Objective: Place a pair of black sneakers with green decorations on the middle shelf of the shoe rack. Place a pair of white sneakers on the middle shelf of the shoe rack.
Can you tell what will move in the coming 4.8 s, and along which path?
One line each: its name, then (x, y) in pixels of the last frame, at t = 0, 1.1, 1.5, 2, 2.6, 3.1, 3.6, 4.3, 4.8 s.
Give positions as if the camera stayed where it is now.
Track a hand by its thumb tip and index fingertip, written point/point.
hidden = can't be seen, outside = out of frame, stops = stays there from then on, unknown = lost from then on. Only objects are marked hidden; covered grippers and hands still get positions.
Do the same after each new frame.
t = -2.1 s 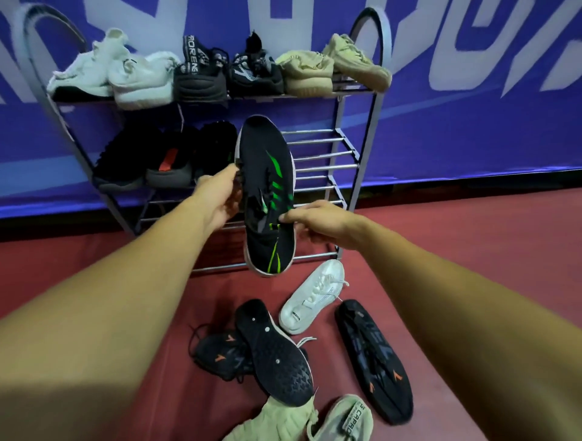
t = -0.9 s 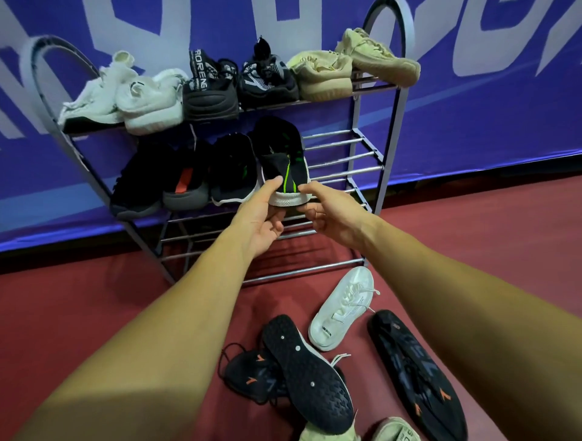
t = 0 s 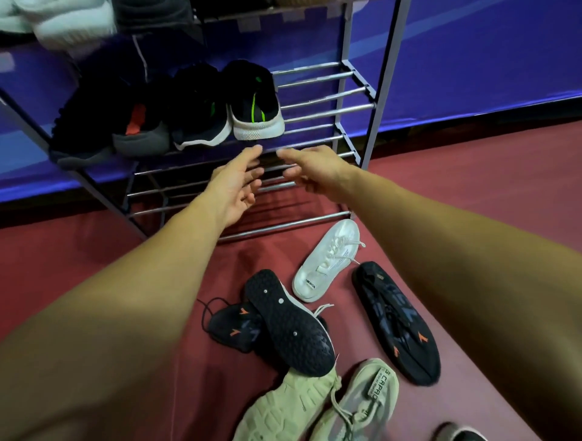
white sneaker with white sole: (326, 260) (326, 260) (326, 258) (323, 255) (329, 216) (336, 174) (323, 138) (308, 100) (307, 91)
left hand: (261, 148)/(263, 163) (309, 260)/(299, 260) (305, 266)/(302, 267) (305, 256)/(303, 262) (305, 216)/(301, 218) (303, 186)/(297, 189) (313, 165)/(303, 180) (312, 128)/(305, 131) (302, 124)/(301, 137)
right hand: (278, 150)/(284, 165) (330, 270)/(339, 273) (331, 271)/(337, 271) (333, 255)/(345, 257) (347, 216)/(353, 222) (348, 177)/(359, 178) (340, 137)/(344, 138) (327, 113)/(328, 134) (323, 111)/(324, 121)

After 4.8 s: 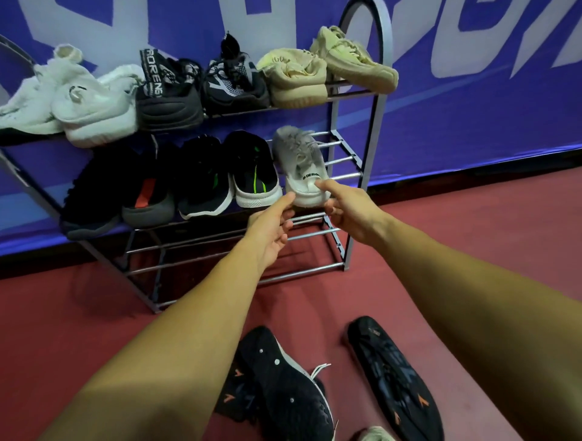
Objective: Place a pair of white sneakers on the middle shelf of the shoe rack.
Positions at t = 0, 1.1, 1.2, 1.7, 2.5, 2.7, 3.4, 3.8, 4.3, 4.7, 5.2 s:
white sneaker with black sole: (286, 386) (286, 386) (286, 386) (287, 387) (305, 345) (326, 326) (354, 236) (358, 208) (355, 187) (350, 170) (351, 165)
left hand: (296, 195)/(296, 204) (267, 346)/(256, 342) (264, 359)/(253, 354) (265, 389)/(251, 394) (290, 337)/(289, 338) (323, 317)/(324, 318) (361, 259)/(357, 253) (361, 229)/(360, 222) (353, 206)/(354, 207) (347, 208)/(345, 205) (357, 196)/(355, 200)
right hand: (316, 184)/(316, 190) (289, 340)/(304, 338) (284, 349)/(299, 345) (283, 371)/(298, 370) (297, 326)/(319, 325) (320, 295)/(344, 295) (353, 202)/(356, 213) (376, 209)/(388, 217) (373, 196)/(365, 202) (365, 170)/(356, 186) (370, 198)/(368, 198)

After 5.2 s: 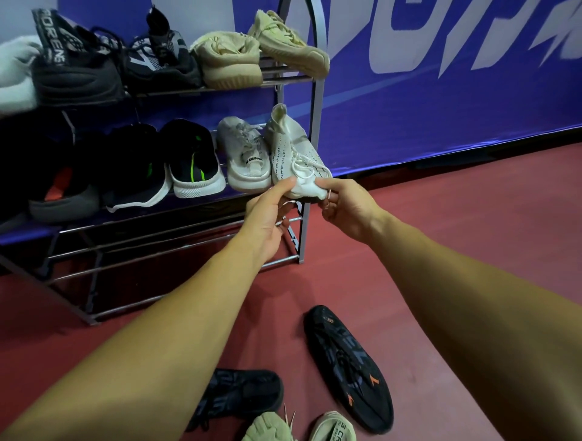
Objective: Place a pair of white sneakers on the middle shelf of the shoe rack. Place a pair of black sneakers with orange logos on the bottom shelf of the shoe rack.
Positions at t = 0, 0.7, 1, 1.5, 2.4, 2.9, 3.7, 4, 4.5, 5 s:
white sneaker with black sole: (296, 155) (287, 136) (282, 139) (290, 149) stops
black sneaker with orange logos: (348, 368) (348, 368) (348, 368) (348, 368) (348, 368) (347, 362) (344, 366) (327, 347) (241, 311) (115, 278)
left hand: (299, 182)/(298, 186) (294, 167)/(295, 169) (303, 164)/(301, 175) (288, 193)/(290, 203) (329, 313)/(323, 323) (331, 357)/(325, 361) (331, 370)/(321, 373) (309, 352)/(305, 356) (219, 318)/(209, 322) (101, 300)/(89, 292)
right hand: (314, 185)/(313, 185) (302, 162)/(296, 169) (305, 163)/(300, 170) (312, 177)/(308, 197) (336, 324)/(342, 322) (353, 344)/(358, 344) (356, 350)/(356, 336) (336, 338)/(350, 335) (261, 302)/(268, 299) (136, 266)/(140, 261)

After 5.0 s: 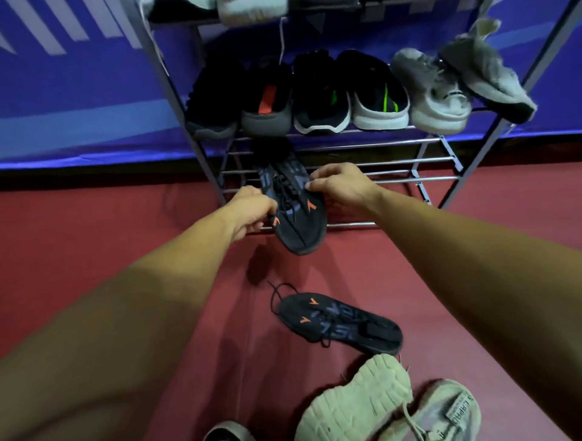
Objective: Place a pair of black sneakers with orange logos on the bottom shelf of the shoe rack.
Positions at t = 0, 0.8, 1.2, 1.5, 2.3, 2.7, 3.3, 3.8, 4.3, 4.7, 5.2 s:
black sneaker with orange logos: (289, 195) (248, 181) (248, 171) (251, 171) (257, 169) stops
black sneaker with orange logos: (338, 323) (338, 323) (338, 323) (338, 323) (338, 323) (348, 323) (345, 309) (373, 239) (357, 192) (336, 177) (304, 174)
left hand: (274, 212)/(269, 202) (235, 183)/(231, 177) (238, 196)/(234, 196) (246, 194)/(244, 197) (324, 306)/(319, 298) (323, 305)/(326, 292) (331, 294)/(326, 286) (349, 225)/(335, 222) (354, 186)/(346, 207) (337, 185)/(329, 198) (296, 196)/(293, 198)
right hand: (305, 188)/(307, 185) (264, 208)/(271, 195) (260, 189)/(270, 184) (264, 184)/(280, 182) (356, 300)/(362, 300) (361, 313)/(359, 306) (358, 286)/(357, 280) (391, 215)/(388, 220) (381, 188)/(382, 194) (353, 173)/(355, 183) (311, 185)/(321, 192)

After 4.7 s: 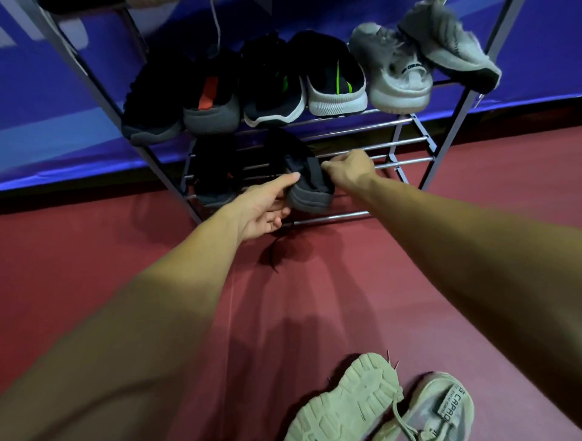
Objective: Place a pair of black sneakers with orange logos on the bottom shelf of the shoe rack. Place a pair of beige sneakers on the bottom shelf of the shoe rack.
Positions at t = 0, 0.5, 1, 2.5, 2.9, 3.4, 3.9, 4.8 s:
black sneaker with orange logos: (299, 171) (268, 172) (258, 164) stops
beige sneaker: (346, 403) (346, 403) (346, 403) (346, 403) (339, 429) (340, 410) (356, 305) (324, 194)
left hand: (301, 179)/(294, 195) (263, 195)/(259, 198) (234, 193)/(236, 200) (346, 401)/(333, 393) (346, 408)/(334, 397) (333, 378)/(331, 372) (374, 294)/(342, 266) (317, 167)/(321, 177)
right hand: (320, 165)/(324, 175) (277, 182)/(289, 188) (261, 165)/(278, 173) (374, 375)/(377, 360) (371, 387)/(376, 360) (361, 338)/(374, 344) (363, 243)/(386, 252) (340, 214)/(350, 216)

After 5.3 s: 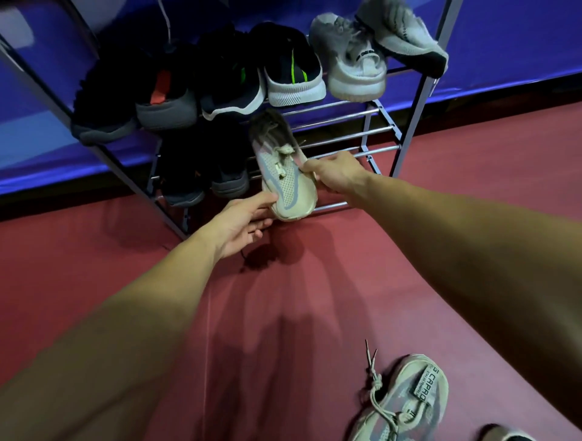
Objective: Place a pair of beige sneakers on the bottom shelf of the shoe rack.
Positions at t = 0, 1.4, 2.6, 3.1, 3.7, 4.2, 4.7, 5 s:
beige sneaker: (282, 166) (272, 148) (272, 155) stops
beige sneaker: (403, 402) (403, 402) outside (392, 429) (361, 293) (366, 194) (347, 151) (327, 147)
left hand: (278, 200)/(279, 204) (280, 179)/(277, 184) (381, 411)/(368, 395) (372, 399)/(364, 388) (346, 259)/(345, 251) (344, 204)/(330, 204) (349, 182)/(342, 193) (329, 177)/(324, 184)
right hand: (301, 167)/(313, 177) (284, 164)/(288, 182) (392, 384)/(382, 368) (392, 377)/(380, 357) (390, 265)/(385, 268) (381, 189)/(407, 187) (371, 158)/(379, 170) (347, 146)/(350, 160)

